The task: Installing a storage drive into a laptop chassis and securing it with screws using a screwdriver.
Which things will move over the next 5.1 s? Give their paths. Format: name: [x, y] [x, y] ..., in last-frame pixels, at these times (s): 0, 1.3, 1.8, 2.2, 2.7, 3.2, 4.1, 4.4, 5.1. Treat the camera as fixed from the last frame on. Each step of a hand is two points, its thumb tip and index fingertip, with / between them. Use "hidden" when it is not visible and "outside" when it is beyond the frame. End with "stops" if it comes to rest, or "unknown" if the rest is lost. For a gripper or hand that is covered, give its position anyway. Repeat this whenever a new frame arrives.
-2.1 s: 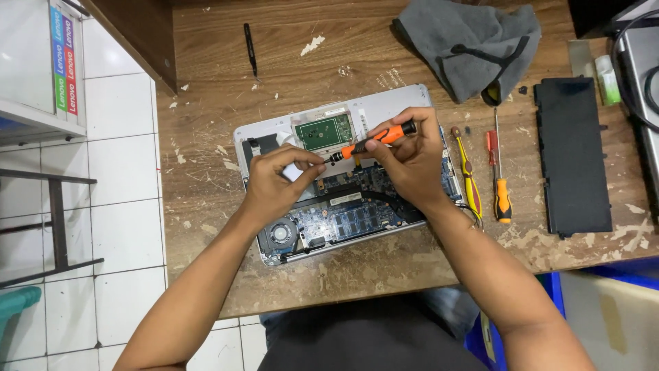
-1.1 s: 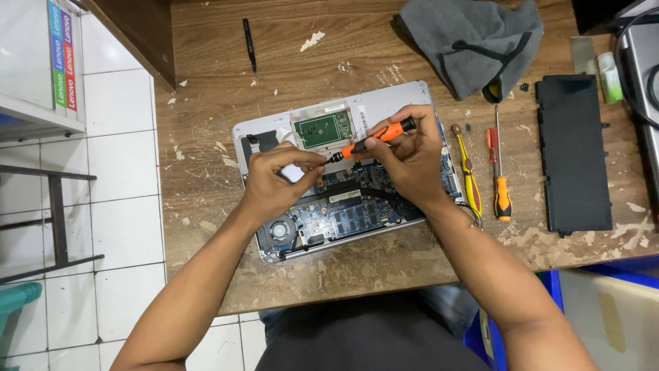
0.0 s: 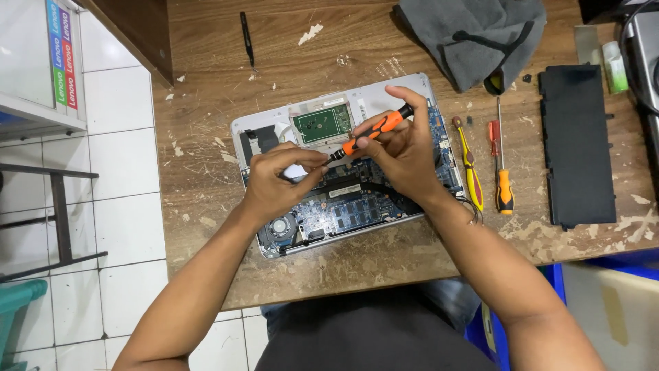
orange and black precision screwdriver: [370, 134] [368, 137] [355, 145] [349, 147] [334, 157] [323, 161] [326, 160] [320, 162] [314, 164]
open silver laptop chassis with motherboard: [345, 166] [345, 149] stops
left hand: [326, 168]/[327, 158] [328, 225]/[329, 145] [316, 180]/[321, 139] [315, 179]/[314, 182] [312, 179]/[310, 183] [313, 182]/[312, 182] [314, 183]/[312, 184] stops
right hand: [360, 142]/[389, 92] [354, 151]/[387, 102] [341, 161]/[365, 119] [337, 160]/[359, 122] [330, 169]/[334, 144] [323, 173]/[318, 156] [323, 173]/[320, 150] [322, 172]/[312, 152] [315, 173]/[295, 151]

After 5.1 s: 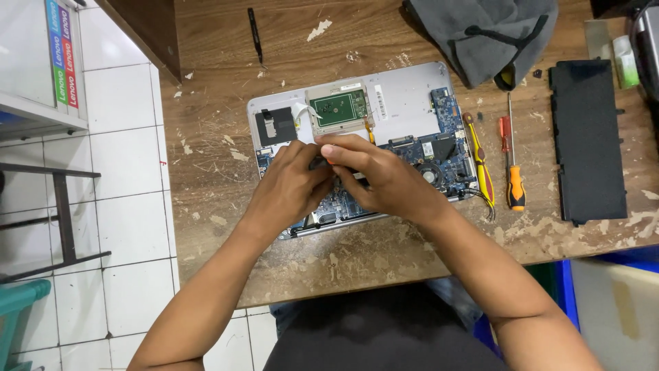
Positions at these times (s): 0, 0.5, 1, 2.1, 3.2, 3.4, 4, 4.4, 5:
orange and black precision screwdriver: [331, 161] [332, 163] [338, 159] [344, 156] [338, 158] [342, 156] [344, 154] [333, 166] [374, 135]
left hand: [330, 182]/[326, 179] [330, 180]/[329, 179] [330, 179]/[330, 178] [332, 180]/[332, 176] [330, 179]/[332, 176] [331, 177]/[333, 175] [330, 178]/[330, 176] [332, 176]/[329, 173] [335, 172]/[337, 168]
right hand: [330, 169]/[314, 147] [336, 173]/[317, 153] [339, 173]/[329, 150] [338, 167]/[339, 143] [338, 167]/[334, 145] [342, 170]/[336, 144] [338, 171]/[337, 142] [340, 171]/[325, 158] [360, 151]/[392, 108]

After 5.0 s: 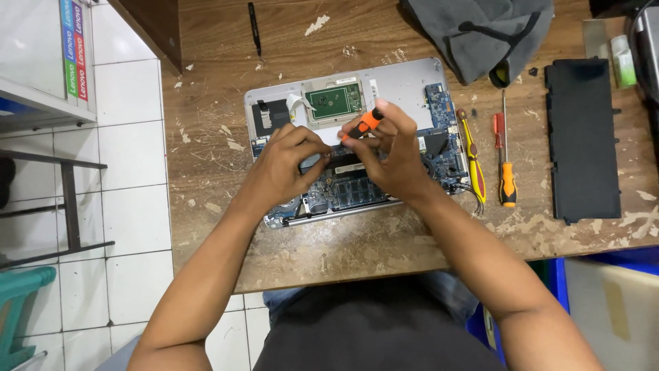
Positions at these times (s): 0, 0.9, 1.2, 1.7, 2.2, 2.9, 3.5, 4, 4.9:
orange and black precision screwdriver: [364, 125] [359, 131] [363, 128] [359, 133] [363, 129] [351, 139] [348, 140] [343, 142] [330, 148]
left hand: [326, 162]/[328, 157] [310, 163]/[323, 171] [312, 161]/[324, 169] [307, 162]/[323, 171] [307, 160]/[323, 164] [308, 158]/[319, 154] [302, 161]/[320, 152] [309, 158]/[320, 152] [313, 155]/[321, 150]
right hand: [350, 141]/[380, 98] [345, 146]/[368, 107] [348, 144]/[376, 100] [348, 148]/[372, 107] [348, 145]/[377, 102] [341, 154]/[360, 115] [338, 152]/[355, 116] [333, 156]/[341, 124] [329, 162]/[323, 134]

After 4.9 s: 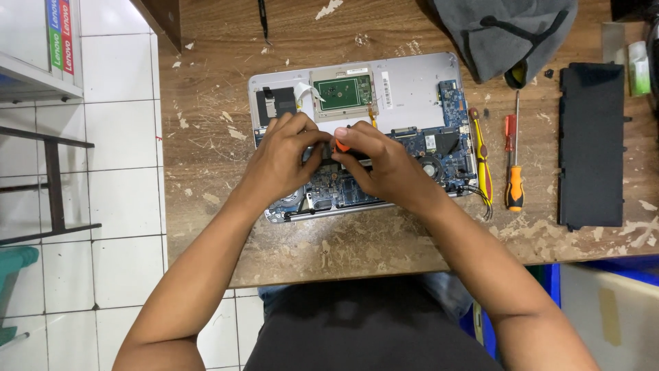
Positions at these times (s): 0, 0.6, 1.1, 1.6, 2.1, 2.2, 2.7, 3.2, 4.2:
orange and black precision screwdriver: [341, 144] [336, 144] [344, 141] [344, 143] [388, 123] [386, 126] [390, 128] [394, 121] [389, 124]
left hand: [320, 150]/[328, 145] [352, 149]/[338, 123] [356, 141]/[339, 142] [345, 147]/[341, 136] [365, 195]/[365, 145] [373, 203]/[367, 147] [378, 190]/[367, 153] [374, 187]/[373, 153] [372, 171]/[371, 152]
right hand: [337, 158]/[335, 129] [344, 151]/[332, 130] [350, 150]/[340, 129] [342, 155]/[341, 123] [373, 139]/[403, 93] [369, 144]/[396, 97] [373, 145]/[398, 99] [384, 135]/[403, 92] [382, 142]/[392, 102]

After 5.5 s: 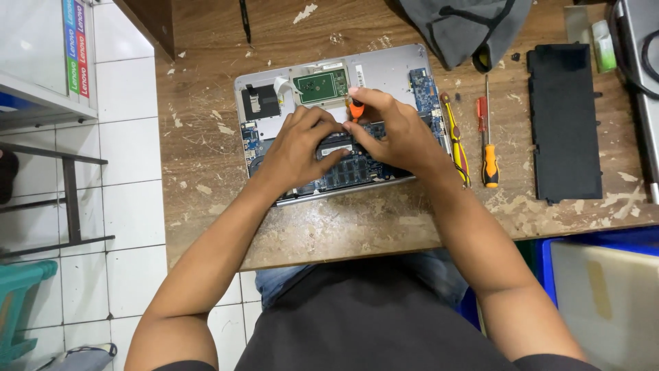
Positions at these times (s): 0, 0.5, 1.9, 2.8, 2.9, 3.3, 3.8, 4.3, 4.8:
orange and black precision screwdriver: [355, 110] [337, 126] hidden [332, 128] [341, 118] [359, 91] [361, 90] [360, 86] [366, 86]
open silver laptop chassis with motherboard: [343, 125] [341, 124] [339, 124] [342, 124] [342, 128] [346, 151] stops
left hand: [343, 154]/[341, 135] [314, 156]/[320, 132] [304, 161]/[318, 127] [316, 163]/[326, 131] [319, 164]/[325, 133] [333, 170]/[331, 149] [308, 121]/[309, 102] [302, 123]/[315, 108] [309, 126]/[314, 105]
right hand: [349, 126]/[351, 90] [334, 140]/[338, 102] [315, 163]/[293, 153] [325, 147]/[331, 106] [333, 135]/[349, 90] [347, 110]/[383, 57] [351, 103]/[378, 58] [355, 95]/[374, 62] [361, 90]/[384, 53]

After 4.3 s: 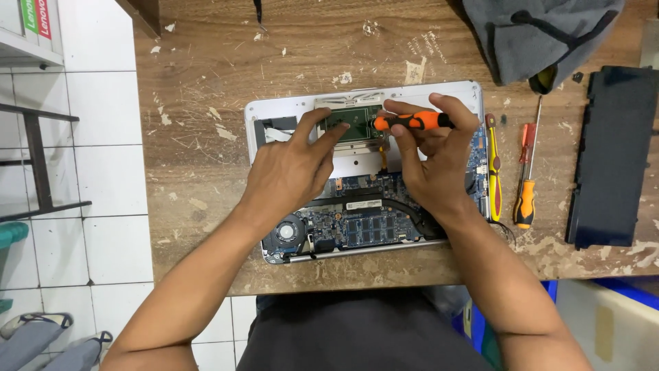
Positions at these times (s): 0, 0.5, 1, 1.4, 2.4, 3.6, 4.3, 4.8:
left hand: [325, 150]/[342, 131] [334, 155]/[342, 129] [358, 167]/[361, 153] [356, 164]/[359, 157] [350, 161]/[349, 161] [347, 157]/[346, 153] [351, 165]/[348, 161] [350, 164]/[345, 161]
right hand: [397, 128]/[433, 98] [405, 121]/[444, 81] [424, 120]/[446, 81] [421, 122]/[447, 81] [413, 127]/[443, 85] [412, 129]/[453, 87] [407, 130]/[440, 104] [406, 133]/[439, 103]

